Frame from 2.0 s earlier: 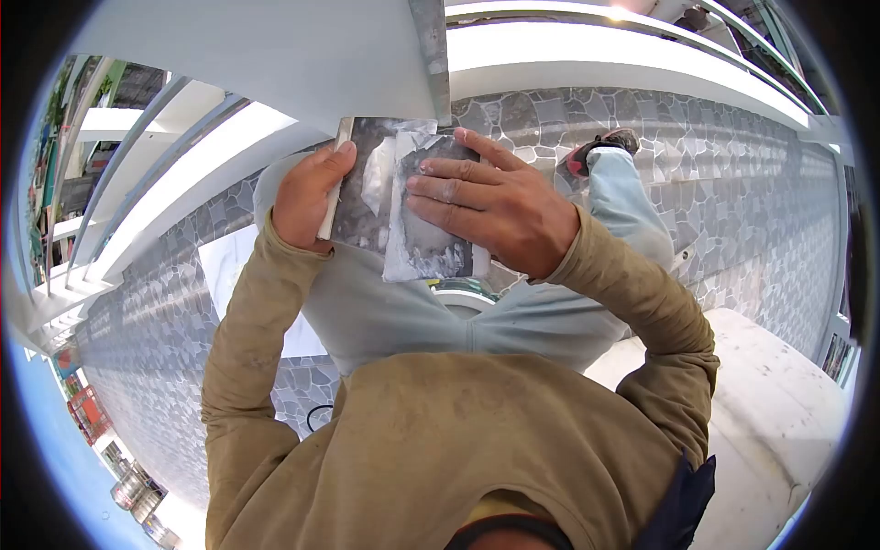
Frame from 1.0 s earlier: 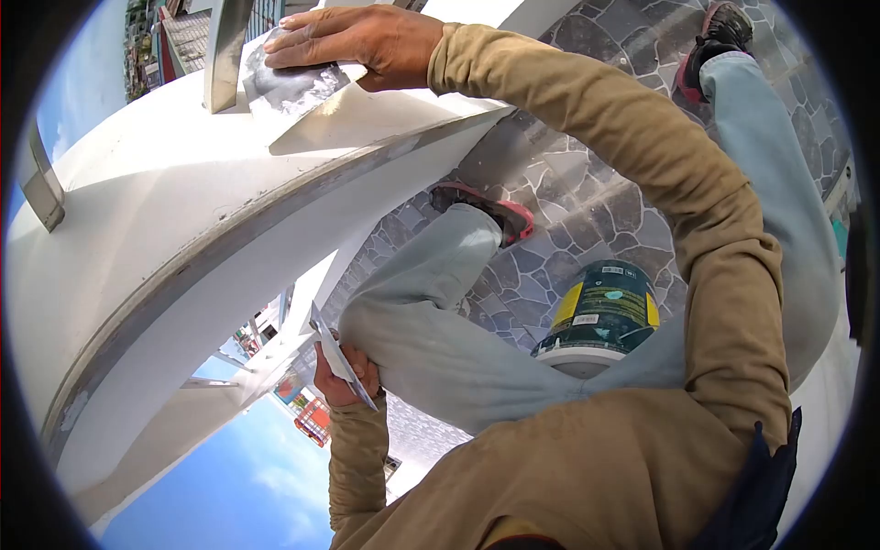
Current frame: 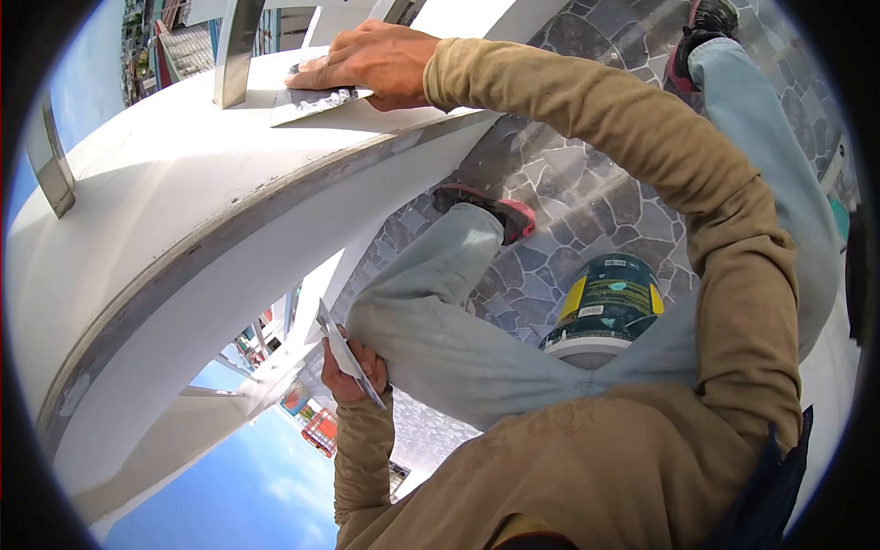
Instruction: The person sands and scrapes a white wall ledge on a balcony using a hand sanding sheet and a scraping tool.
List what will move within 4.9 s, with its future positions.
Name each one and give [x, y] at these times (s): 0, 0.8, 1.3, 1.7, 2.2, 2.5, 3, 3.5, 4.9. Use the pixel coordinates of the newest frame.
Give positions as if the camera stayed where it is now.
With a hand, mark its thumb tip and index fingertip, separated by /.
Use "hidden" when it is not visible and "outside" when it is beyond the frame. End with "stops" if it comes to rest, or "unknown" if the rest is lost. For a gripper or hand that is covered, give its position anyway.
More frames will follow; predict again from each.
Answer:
wide metal putty scraper: [346, 355] [347, 356] [343, 358] [340, 358] [339, 365] [336, 370] stops
wide metal putty scraper: [316, 99] [301, 75] [296, 97] [351, 142] [382, 49] [364, 67] [359, 53] [338, 71] [373, 62]
left hand: [321, 342]/[342, 328] [322, 350]/[342, 335] [320, 347]/[338, 338] [319, 350]/[335, 340] [324, 354]/[336, 346] stops
right hand: [358, 80]/[295, 84] [329, 61]/[271, 75] [331, 75]/[258, 106] [407, 121]/[339, 122] [378, 41]/[375, 27] [326, 50]/[335, 42] [331, 38]/[339, 34] [332, 63]/[335, 59] [406, 71]/[388, 59]

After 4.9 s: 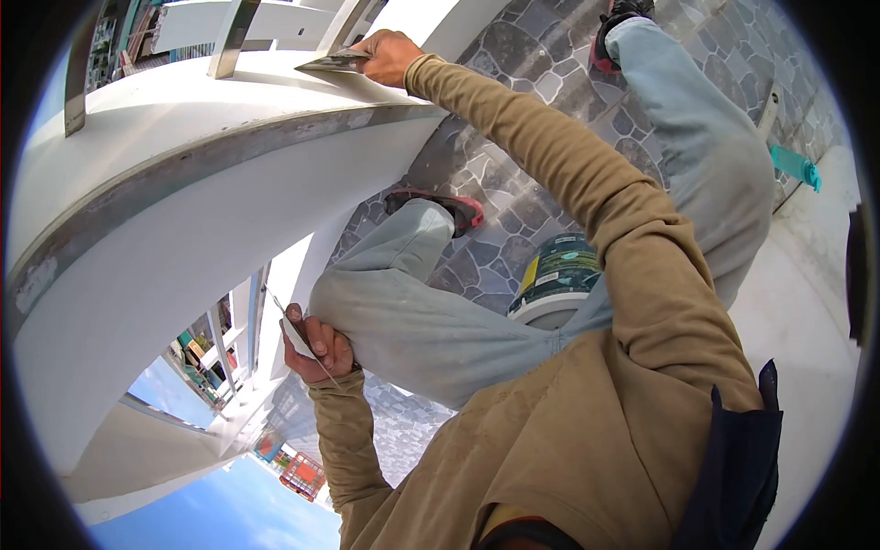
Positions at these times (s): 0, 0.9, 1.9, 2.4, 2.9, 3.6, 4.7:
wide metal putty scraper: [300, 340] [296, 333] [295, 338] [298, 344] [324, 331] [312, 376] [387, 400]
wide metal putty scraper: [334, 60] [354, 49] [335, 76] [379, 80] [320, 71] [409, 255] [439, 401]
left hand: [283, 324]/[295, 315] [286, 325]/[297, 316] [286, 331]/[295, 321] [287, 334]/[296, 321] [295, 335]/[303, 308] [293, 386]/[289, 363] [347, 398]/[362, 379]
right hand: [361, 66]/[347, 58] [384, 60]/[364, 52] [368, 81]/[358, 76] [366, 75]/[374, 70] [329, 45]/[316, 53] [455, 283]/[400, 251] [470, 390]/[400, 406]

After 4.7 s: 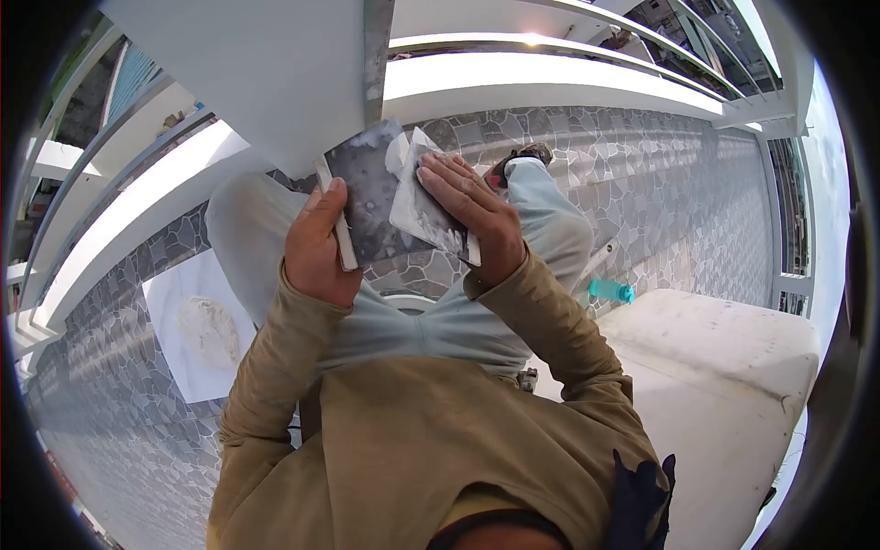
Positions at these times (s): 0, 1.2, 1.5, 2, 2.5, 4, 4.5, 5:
wide metal putty scraper: [374, 195] [411, 223] [408, 218] stops
wide metal putty scraper: [433, 199] [423, 64] [395, 62] [384, 64] [376, 68] [388, 62] [374, 58] [443, 72]
left hand: [337, 178]/[370, 167] [426, 204]/[417, 209] [418, 203]/[412, 207] stops
right hand: [444, 213]/[429, 170] [430, 75]/[428, 73] [401, 73]/[400, 65] [391, 76]/[389, 65] [386, 84]/[381, 66] [394, 37]/[392, 39] [375, 37]/[374, 36] [448, 75]/[444, 77]

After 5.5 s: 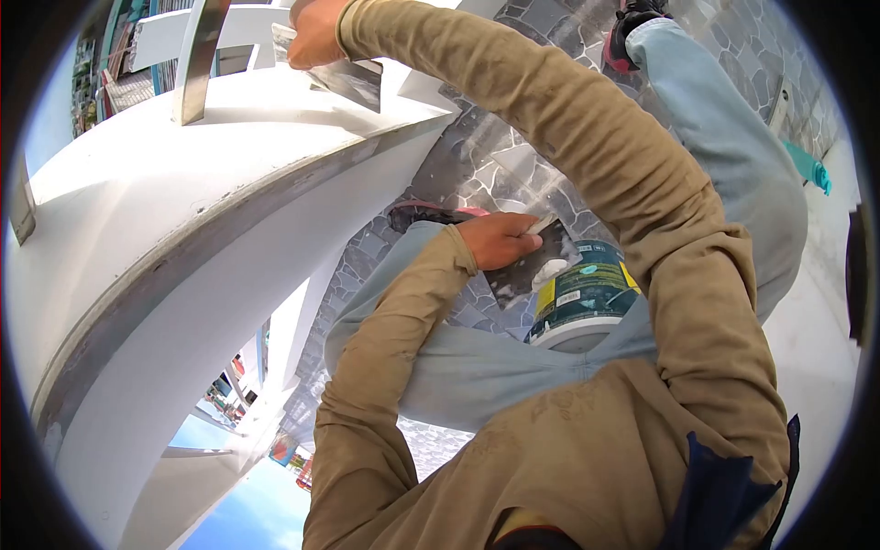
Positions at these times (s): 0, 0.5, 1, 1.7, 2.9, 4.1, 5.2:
wide metal putty scraper: [338, 77] [304, 95] [307, 138] [325, 82] [251, 60] [337, 67] [361, 146]
right hand: [294, 50]/[298, 43] [272, 90]/[274, 84] [355, 117]/[310, 111] [352, 82]/[335, 70] [279, 73]/[277, 64] [367, 72]/[353, 59] [403, 157]/[361, 139]

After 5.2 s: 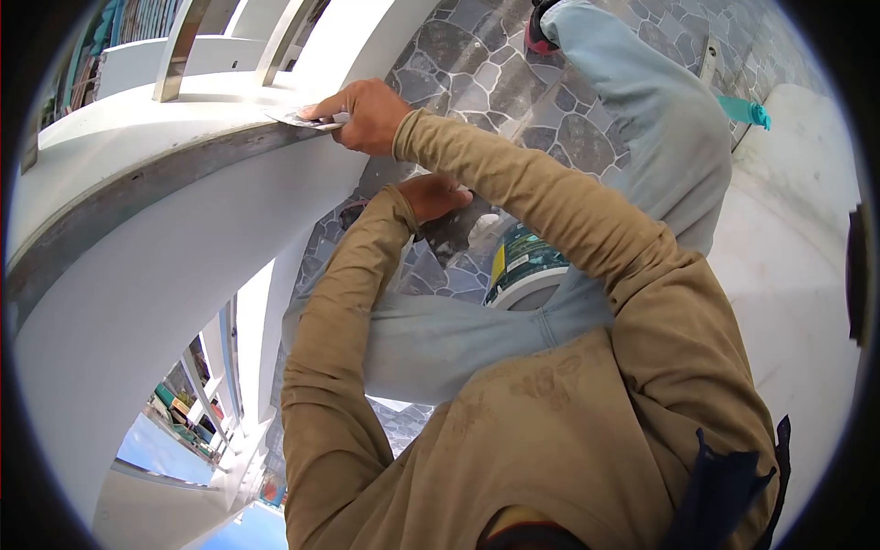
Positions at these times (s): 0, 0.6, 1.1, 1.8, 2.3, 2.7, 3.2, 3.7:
wide metal putty scraper: [305, 120] [330, 94] [286, 94] [316, 124] [300, 88] [288, 67] [330, 71] [301, 69]
right hand: [341, 126]/[305, 114] [354, 106]/[336, 94] [296, 91]/[292, 85] [347, 130]/[317, 116] [315, 91]/[312, 81] [307, 74]/[298, 63] [349, 85]/[339, 76] [295, 62]/[292, 58]

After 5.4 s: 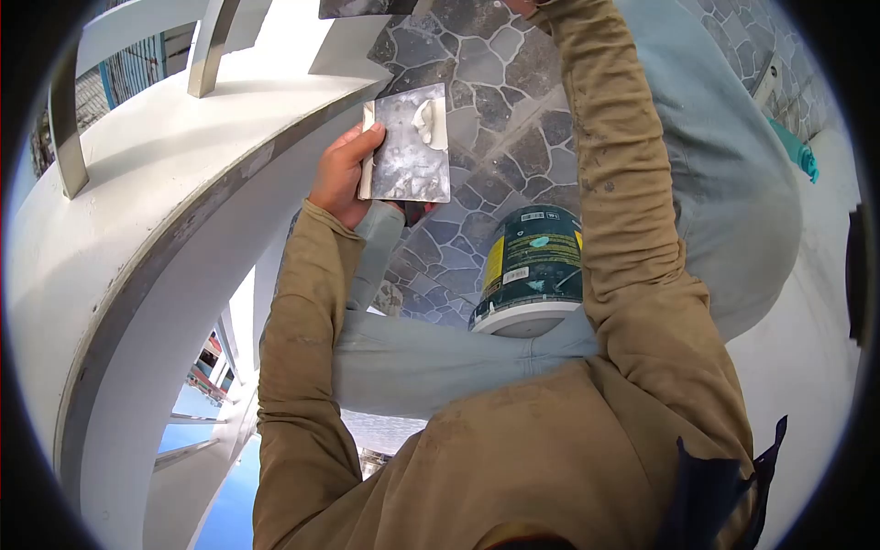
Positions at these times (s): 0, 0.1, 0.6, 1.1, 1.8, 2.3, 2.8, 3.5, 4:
wide metal putty scraper: [408, 144] [415, 134] [385, 227] [364, 285] [266, 418] [259, 409] [258, 405] stops
wide metal putty scraper: [369, 7] [374, 9] [470, 362] [465, 333] outside [284, 49] [250, 71] [255, 80] [249, 72]
left hand: [380, 121]/[401, 115] [379, 119]/[403, 112] [337, 209]/[375, 193] [296, 271]/[332, 248] [267, 414]/[274, 409] [267, 410]/[268, 402] [268, 407]/[265, 397] [265, 401]/[265, 393] [263, 399]/[265, 393]
right hand: outside outside [554, 348]/[419, 396] [554, 331]/[440, 360] outside [326, 41]/[280, 29] [282, 59]/[236, 61] [298, 61]/[242, 79] [287, 52]/[236, 68]

